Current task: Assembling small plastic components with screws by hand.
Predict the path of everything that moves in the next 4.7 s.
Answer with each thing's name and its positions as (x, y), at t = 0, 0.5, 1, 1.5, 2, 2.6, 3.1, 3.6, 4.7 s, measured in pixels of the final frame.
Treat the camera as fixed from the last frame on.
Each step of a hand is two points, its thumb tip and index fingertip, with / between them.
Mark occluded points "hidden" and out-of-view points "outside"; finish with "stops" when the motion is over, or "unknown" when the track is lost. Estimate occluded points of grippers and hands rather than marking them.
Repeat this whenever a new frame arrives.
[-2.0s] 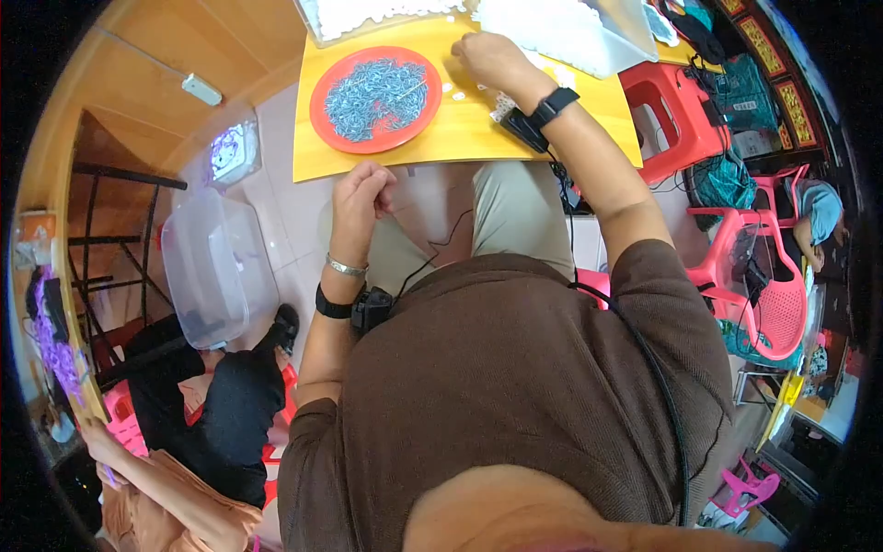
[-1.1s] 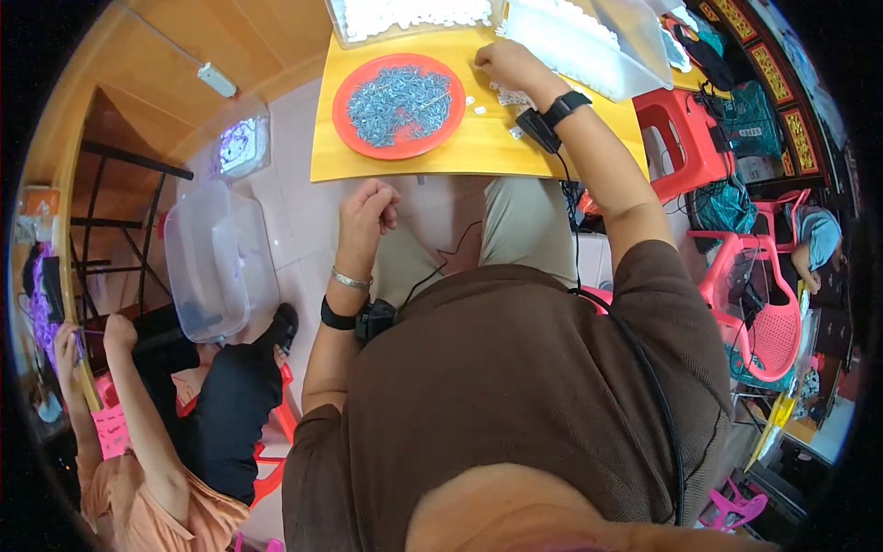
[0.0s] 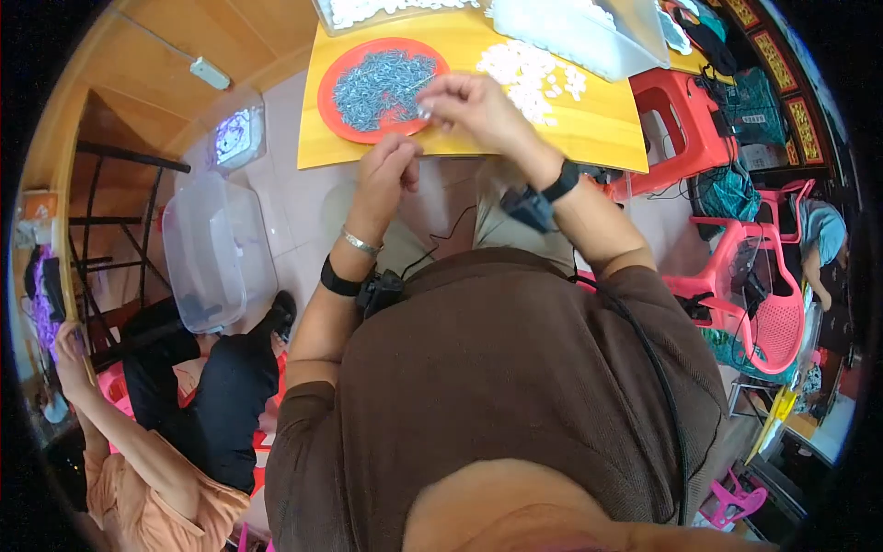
small white plastic inner piece: (425, 113) (406, 159) (403, 160) (375, 163) (371, 168) (373, 147) (386, 151) (387, 153) (398, 155)
small metal screw: hidden hidden hidden hidden hidden (379, 114) (382, 142) (385, 145) (393, 148)
left hand: (407, 145)/(417, 159) (397, 155)/(405, 167) (399, 160)/(404, 175) (372, 165)/(378, 176) (367, 170)/(372, 181) (371, 152)/(377, 159) (385, 155)/(388, 165) (384, 159)/(385, 170) (397, 161)/(399, 168)
right hand: (426, 103)/(418, 104) (413, 160)/(410, 155) (411, 164)/(411, 161) (391, 137)/(388, 128) (393, 98)/(398, 93) (387, 111)/(400, 122) (387, 134)/(392, 143) (388, 138)/(397, 145) (398, 146)/(403, 149)

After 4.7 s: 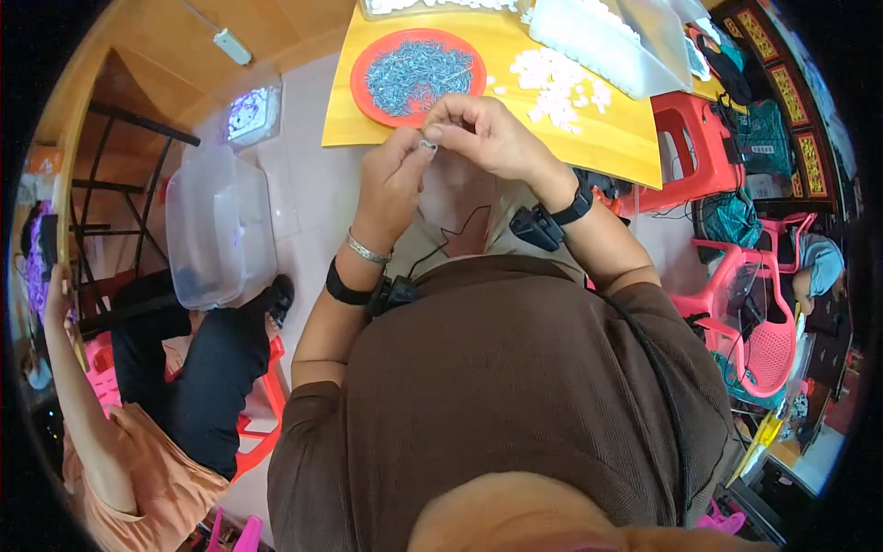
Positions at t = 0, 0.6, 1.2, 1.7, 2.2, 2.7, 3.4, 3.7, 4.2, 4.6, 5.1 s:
small white plastic inner piece: (428, 145) (428, 158) (417, 166) (409, 172) (420, 182) (420, 183) (426, 166) (442, 149) (442, 133) stops
white plastic cover with holes: hidden hidden hidden hidden hidden hidden (533, 61) (516, 66) (450, 125) (457, 128) (446, 122)
small metal screw: (425, 137) hidden hidden (409, 166) (420, 174) (421, 177) (427, 158) hidden hidden hidden hidden
left hand: (426, 150)/(427, 157) (426, 159)/(424, 164) (432, 169)/(435, 174) (406, 170)/(404, 184) (414, 181)/(411, 194) (416, 183)/(416, 195) (423, 167)/(424, 179) (436, 151)/(436, 163) (438, 136)/(450, 142) stops
right hand: (432, 134)/(434, 138) (431, 144)/(438, 142) (442, 155)/(447, 156) (561, 68)/(558, 65) (546, 73)/(544, 70) (528, 71)/(529, 64) (537, 63)/(532, 55) (522, 67)/(507, 57) (463, 122)/(449, 114) (465, 126)/(452, 119) (454, 125)/(441, 107)

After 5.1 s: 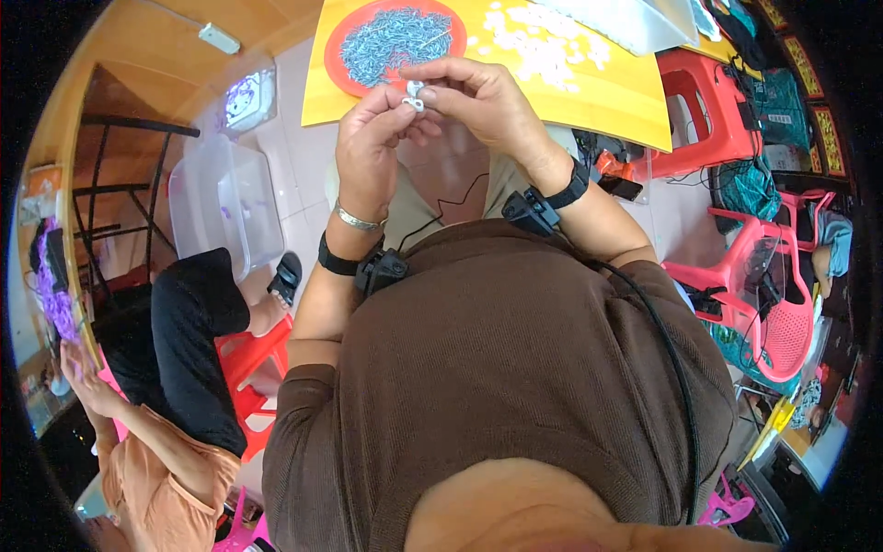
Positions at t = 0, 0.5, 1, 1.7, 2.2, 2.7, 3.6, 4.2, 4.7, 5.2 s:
white plastic cover with holes: (415, 88) (424, 84) (419, 98) (415, 105) (419, 110) (418, 115) (412, 123) hidden hidden hidden
left hand: (403, 104)/(419, 107) (402, 113)/(405, 125) (413, 118)/(414, 131) (406, 114)/(416, 125) (401, 108)/(422, 115) (398, 114)/(418, 123) (397, 123)/(408, 138) (388, 118)/(405, 132) (377, 121)/(394, 134) unknown
right hand: (424, 91)/(408, 74) (435, 84)/(422, 72) (428, 95)/(415, 87) (422, 123)/(410, 99) (415, 126)/(401, 97) (415, 128)/(407, 109) (411, 136)/(406, 120) outside outside (492, 1)/outside

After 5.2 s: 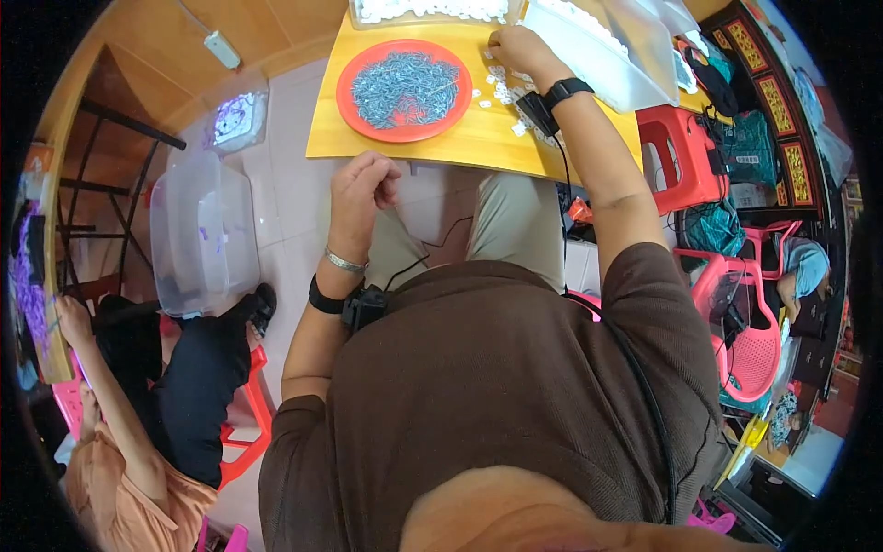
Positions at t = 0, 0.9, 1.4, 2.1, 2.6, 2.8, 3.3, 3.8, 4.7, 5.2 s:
small white plastic inner piece: hidden (434, 140) (425, 151) (424, 155) (421, 164) (418, 164) (412, 170) (397, 165) (384, 157) (390, 158)
right hand: (493, 52)/(493, 48) (438, 131)/(441, 135) (435, 154)/(433, 158) (434, 162)/(429, 158) (435, 167)/(434, 163) (434, 173)/(436, 165) (448, 156)/(446, 147) (402, 105)/(403, 96) (401, 103)/(405, 95) (406, 74)/(400, 79)

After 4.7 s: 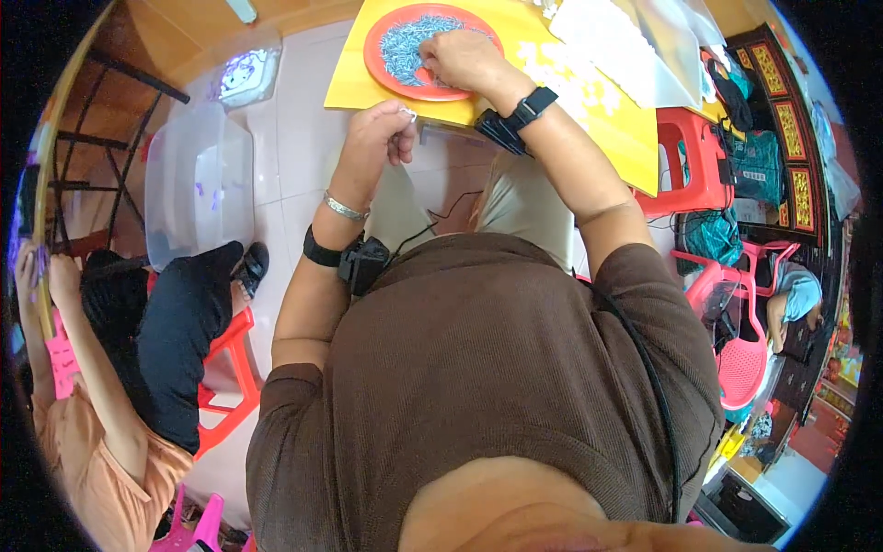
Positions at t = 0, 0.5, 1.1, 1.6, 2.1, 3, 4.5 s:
small white plastic inner piece: (408, 113) (415, 115) (435, 95) (388, 99) (384, 96) (389, 99) (439, 110)
left hand: (403, 113)/(407, 133) (411, 112)/(418, 130) (431, 96)/(439, 115) (385, 101)/(398, 117) (379, 98)/(391, 115) (383, 99)/(397, 116) (437, 112)/(442, 127)
right hand: (427, 66)/(431, 59) (437, 37)/(429, 42) (457, 35)/(460, 57) (439, 76)/(435, 65) (447, 58)/(445, 58) (424, 67)/(429, 60) (445, 96)/(449, 106)

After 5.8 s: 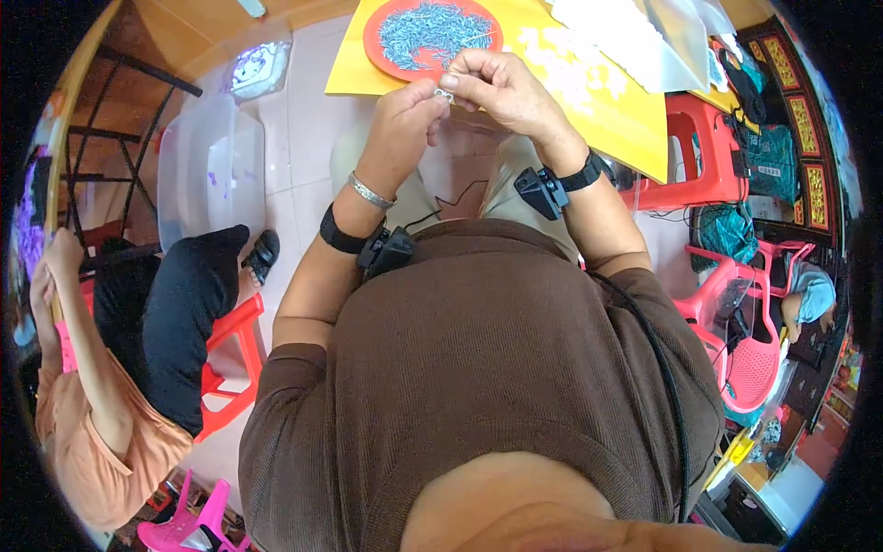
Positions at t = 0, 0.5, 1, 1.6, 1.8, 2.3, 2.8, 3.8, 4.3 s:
small white plastic inner piece: (444, 95) (456, 106) (453, 104) (456, 111) (457, 112) (455, 109) (454, 115) (426, 104) (423, 104)
left hand: (441, 102)/(443, 117) (452, 111)/(456, 122) (449, 107)/(449, 123) (452, 117)/(450, 132) (453, 116)/(451, 133) (449, 114)/(449, 131) (451, 121)/(453, 134) (423, 106)/(425, 123) (416, 106)/(418, 122)
right hand: (443, 83)/(457, 98) (451, 95)/(463, 109) (468, 81)/(467, 97) (455, 96)/(460, 111) (456, 99)/(463, 113) (464, 83)/(463, 102) (453, 100)/(461, 114) (551, 37)/(555, 37) (529, 51)/(533, 45)

